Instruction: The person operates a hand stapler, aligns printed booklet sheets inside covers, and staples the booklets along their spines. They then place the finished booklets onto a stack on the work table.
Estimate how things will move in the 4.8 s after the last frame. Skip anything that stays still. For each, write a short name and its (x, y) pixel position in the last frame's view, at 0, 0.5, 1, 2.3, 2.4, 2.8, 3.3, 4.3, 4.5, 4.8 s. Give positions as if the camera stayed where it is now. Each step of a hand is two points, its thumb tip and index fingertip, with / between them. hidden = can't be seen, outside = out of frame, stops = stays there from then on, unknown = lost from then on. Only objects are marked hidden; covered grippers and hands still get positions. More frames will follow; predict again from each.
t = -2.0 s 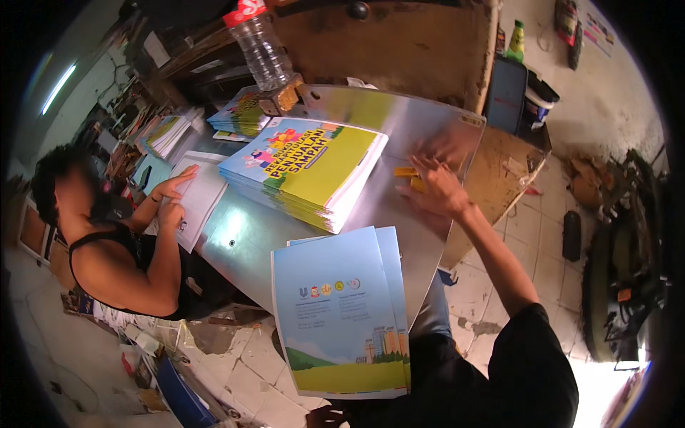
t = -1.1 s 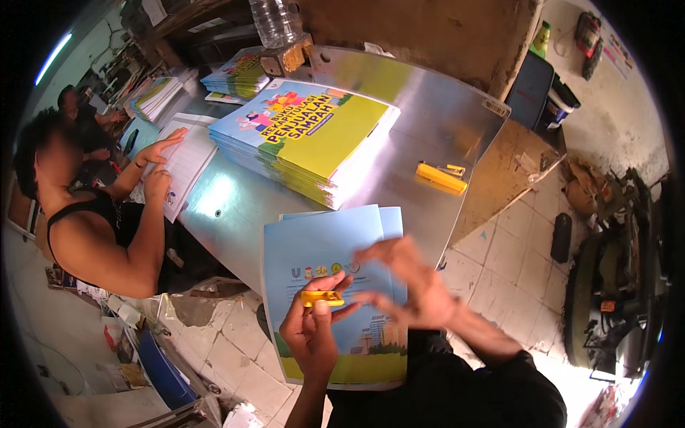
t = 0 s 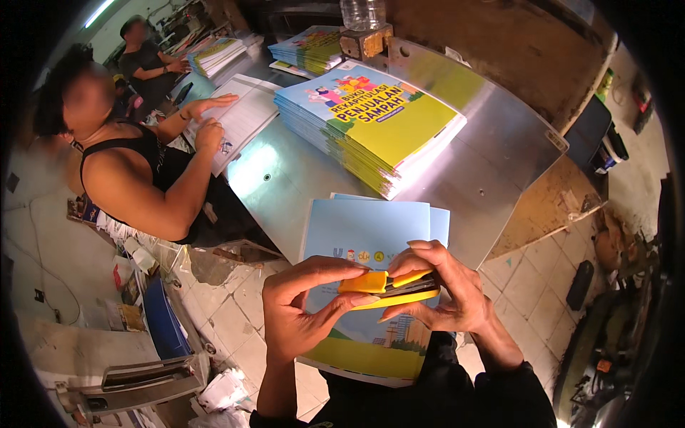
yellow hand stapler: (396, 292) (386, 303) (372, 319) (279, 313) (281, 315) (272, 321) (259, 326) (284, 299) (309, 295) (301, 308)
small yellow plastic stapler cap: (364, 282) (361, 292) (364, 298) (283, 280) (277, 282) (242, 244) (253, 260) (294, 283) (304, 280) (319, 278)
left hand: (361, 297)/(355, 270) (362, 309)/(356, 281) (372, 309)/(366, 283) (291, 297)/(271, 274) (286, 296)/(267, 272) (226, 267)/(243, 231) (231, 288)/(247, 241) (291, 308)/(282, 287) (298, 307)/(297, 287) (307, 308)/(306, 289)
right hand: (396, 307)/(400, 239) (389, 320)/(396, 277) (384, 313)/(403, 267) (314, 301)/(313, 258) (316, 301)/(316, 256) (316, 314)/(332, 245) (305, 312)/(311, 254) (326, 307)/(299, 214) (334, 302)/(308, 218) (341, 305)/(325, 230)

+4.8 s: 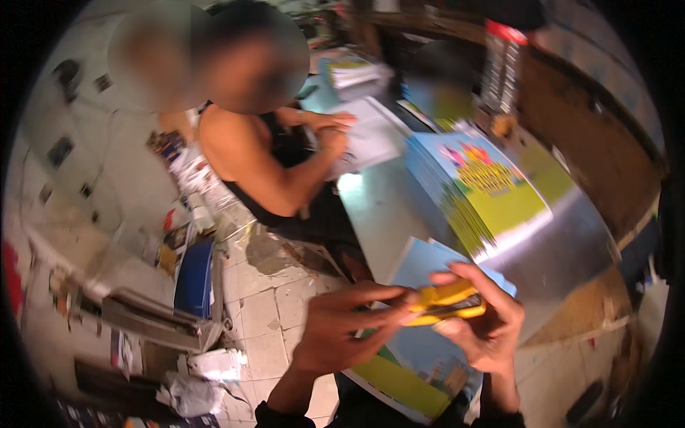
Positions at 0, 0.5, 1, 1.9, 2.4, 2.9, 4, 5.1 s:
yellow hand stapler: (444, 304) (448, 322) (431, 291) (423, 289) (418, 305) (375, 286) (400, 315) (395, 342)
small yellow plastic stapler cap: (424, 299) hidden hidden hidden hidden (380, 304) (384, 304) hidden
left hand: (399, 320)/(413, 303) (432, 334)/(437, 311) (424, 323)/(428, 302) (415, 318)/(412, 299) (404, 330)/(404, 319) (387, 321)/(378, 303) (374, 312)/(369, 290) (377, 318)/(372, 310)
right hand: (437, 322)/(452, 263) (456, 321)/(457, 292) (454, 276)/(466, 254) (434, 308)/(433, 290) (431, 319)/(426, 310) (401, 331)/(391, 298) (428, 339)/(407, 304) (411, 364)/(406, 316)

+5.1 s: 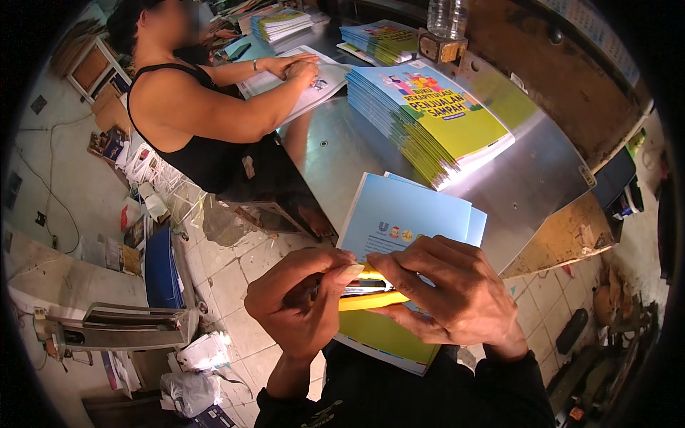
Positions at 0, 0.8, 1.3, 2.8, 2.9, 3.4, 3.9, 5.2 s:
yellow hand stapler: (369, 289) (401, 275) (360, 259) (353, 259) (345, 260) (343, 265) (397, 250) (425, 272)
left hand: (342, 265)/(334, 255) (382, 274)/(379, 258) (320, 244)/(323, 240) (309, 239)/(317, 245) (301, 239)/(310, 245) (302, 232)/(312, 232) (372, 237)/(380, 221) (391, 274)/(409, 252)
right hand: (393, 311)/(376, 256) (405, 303)/(403, 258) (621, 195)/(645, 194) (638, 186)/(636, 190) (631, 190)/(630, 198) (626, 199)/(621, 205) (487, 255)/(488, 235) (428, 286)/(423, 274)

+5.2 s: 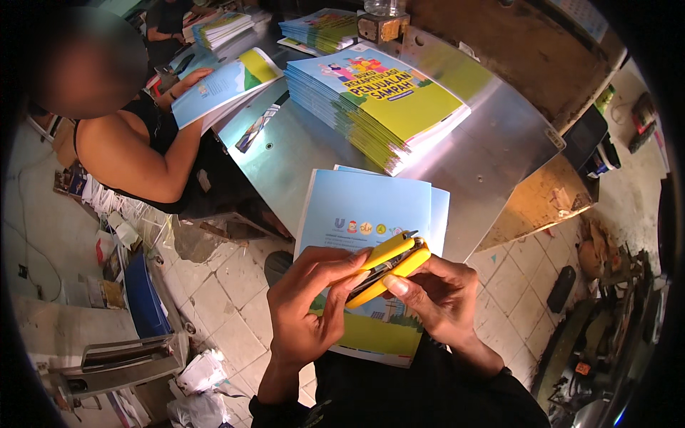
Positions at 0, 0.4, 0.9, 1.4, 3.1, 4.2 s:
yellow hand stapler: (385, 269) (371, 259) (339, 254) (333, 253) (385, 285) (479, 219)
left hand: (349, 275)/(363, 251) (337, 264)/(339, 249) (304, 259)/(308, 244) (306, 257)/(309, 239) (375, 293)/(357, 269) (328, 275)/(296, 252)
right hand: (391, 283)/(385, 270) (406, 269)/(408, 241) (570, 164)/(594, 148) (594, 167)/(614, 145) (410, 302)/(401, 256) (467, 218)/(453, 217)

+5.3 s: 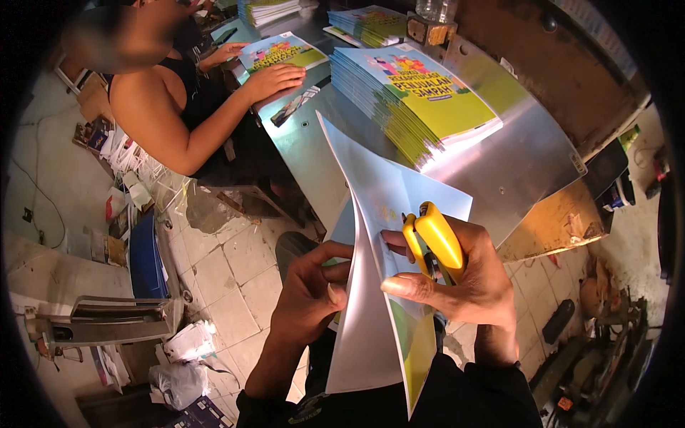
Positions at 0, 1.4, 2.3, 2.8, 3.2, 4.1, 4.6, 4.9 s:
yellow hand stapler: (433, 241) (509, 277) (591, 215) (598, 217) (468, 242) (429, 219) (429, 221) (431, 224)
blue and green booklet with ledger pages: (383, 262) (375, 267) (388, 260) (396, 256) (389, 262) (371, 261) stops
left hand: (340, 298)/(357, 248) (259, 265)/(258, 258) unknown
right hand: (384, 291)/(401, 246) (485, 291)/(500, 284) (584, 214)/(596, 199) (588, 211)/(602, 196) (453, 251)/(457, 232) (436, 226)/(418, 208) stops

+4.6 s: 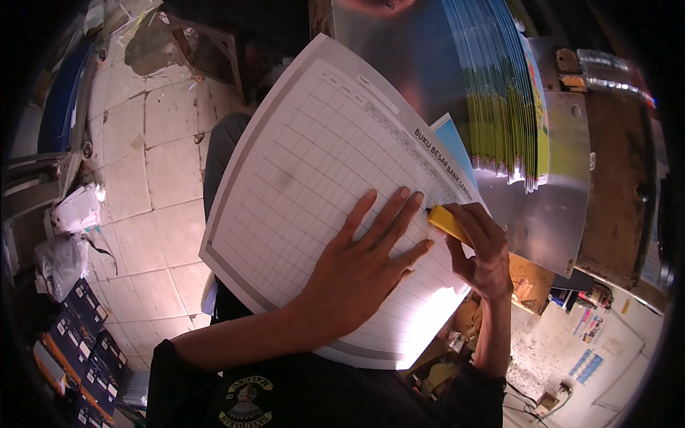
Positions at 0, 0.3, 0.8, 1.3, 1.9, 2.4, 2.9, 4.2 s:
yellow hand stapler: (449, 224) (448, 227) (452, 225) (451, 230) (450, 228) (448, 230) (428, 244) (402, 308)
right hand: (450, 233)/(448, 206) (445, 234)/(449, 206) (450, 219)/(442, 212) (445, 233)/(451, 208) (446, 232)/(447, 205) (440, 235)/(443, 208) (433, 247)/(432, 230) (397, 311)/(398, 288)

